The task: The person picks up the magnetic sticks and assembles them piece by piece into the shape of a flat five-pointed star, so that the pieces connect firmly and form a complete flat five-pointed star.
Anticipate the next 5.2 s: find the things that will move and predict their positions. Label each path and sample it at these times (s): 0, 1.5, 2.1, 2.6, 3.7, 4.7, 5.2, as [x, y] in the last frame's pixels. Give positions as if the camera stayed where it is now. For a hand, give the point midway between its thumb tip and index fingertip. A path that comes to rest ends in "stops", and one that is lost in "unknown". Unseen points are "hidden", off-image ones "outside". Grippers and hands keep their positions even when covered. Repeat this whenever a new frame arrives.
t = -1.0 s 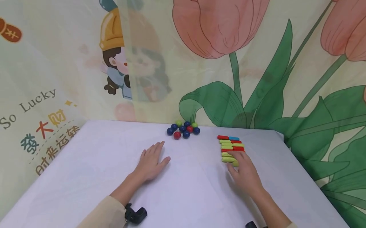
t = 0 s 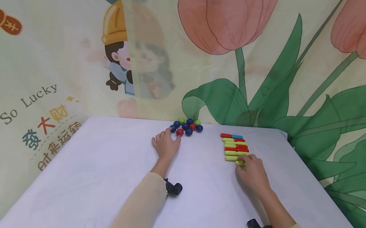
red magnetic ball: [180, 132] [176, 134] [176, 142] [176, 148] [179, 157] [185, 161] [185, 160]
yellow-green magnetic stick: [241, 163] [233, 169] [231, 163] [225, 161] [209, 155] [199, 161] [198, 161]
left hand: [174, 133] [174, 134] [174, 142] [174, 148] [178, 155] [184, 160] [184, 160]
right hand: [237, 166] [230, 170] [228, 164] [221, 161] [206, 154] [195, 161] [194, 161]

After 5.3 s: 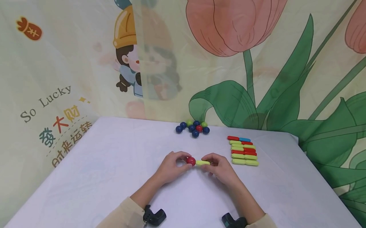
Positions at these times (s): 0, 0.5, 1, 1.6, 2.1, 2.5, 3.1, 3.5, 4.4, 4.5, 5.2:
yellow-green magnetic stick: [202, 163] [201, 162] [202, 163] [201, 163] [197, 160] [197, 160] [197, 161] [195, 160] [193, 158] stops
left hand: [190, 161] [190, 161] [189, 163] [191, 167] stops
right hand: [200, 163] [202, 162] [203, 162] [204, 160] [206, 159] [213, 157] [226, 152] [237, 149] [243, 156] [243, 157] [239, 164]

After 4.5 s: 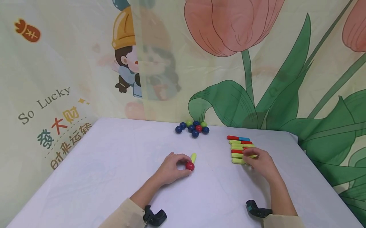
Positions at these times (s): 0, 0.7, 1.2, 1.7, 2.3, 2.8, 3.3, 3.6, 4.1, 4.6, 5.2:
yellow-green magnetic stick: [193, 158] [192, 157] [191, 157] [191, 156] [189, 156] [189, 154] [188, 154] stops
yellow-green magnetic stick: [238, 161] [239, 163] [240, 159] [238, 156] [233, 155] [225, 156] [214, 159] [208, 161] [202, 163] [200, 165] [199, 164]
right hand: [243, 156] [239, 163] [239, 161] [237, 158] [231, 157] [224, 158] [213, 161] [206, 162] [201, 165] stops

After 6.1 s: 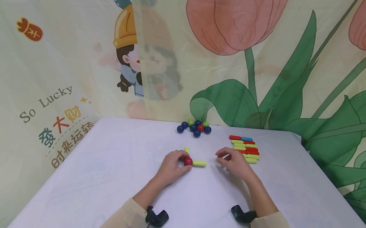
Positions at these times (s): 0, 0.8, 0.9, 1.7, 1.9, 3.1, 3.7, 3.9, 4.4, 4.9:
yellow-green magnetic stick: [199, 163] [195, 158] stops
dark blue magnetic ball: [197, 133] [197, 133] [197, 133] [201, 135] [201, 137] [212, 142] [212, 153] [211, 155] [207, 158] [205, 158]
right hand: [216, 158] [206, 144] [204, 142] [200, 135] [199, 136] [210, 140] [209, 152] [208, 155] stops

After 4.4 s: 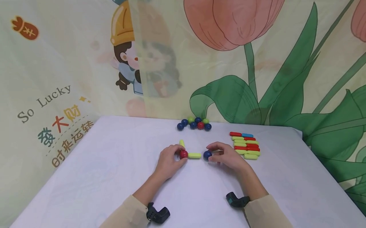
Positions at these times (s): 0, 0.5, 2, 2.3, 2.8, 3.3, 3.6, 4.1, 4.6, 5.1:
yellow-green magnetic stick: [250, 156] [250, 156] hidden [250, 157] [250, 158] [249, 160] [247, 154] [242, 149] [228, 141] [216, 142]
right hand: [206, 153] [208, 152] [244, 154] [249, 156] [248, 158] [246, 161] [244, 154] [239, 146] [225, 139] [215, 138]

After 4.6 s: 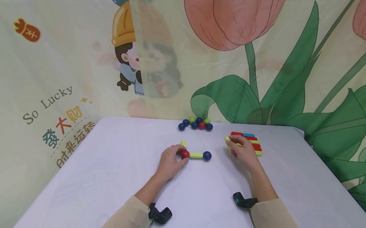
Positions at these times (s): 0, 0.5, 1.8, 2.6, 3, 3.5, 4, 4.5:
red magnetic ball: [185, 155] [185, 155] [184, 153] [180, 150] [178, 150] stops
yellow-green magnetic stick: [196, 155] [196, 155] [195, 155] [189, 156] [185, 159] stops
dark blue magnetic ball: [207, 156] [207, 156] [205, 158] [198, 162] [190, 167] [188, 168] stops
yellow-green magnetic stick: [229, 141] [217, 141] [212, 150] [208, 159] [201, 167] [200, 170] stops
left hand: [186, 155] [186, 155] [185, 153] [180, 149] stops
right hand: [227, 139] [216, 138] [213, 143] [211, 155] [206, 166] [205, 157] [212, 135] [211, 126]

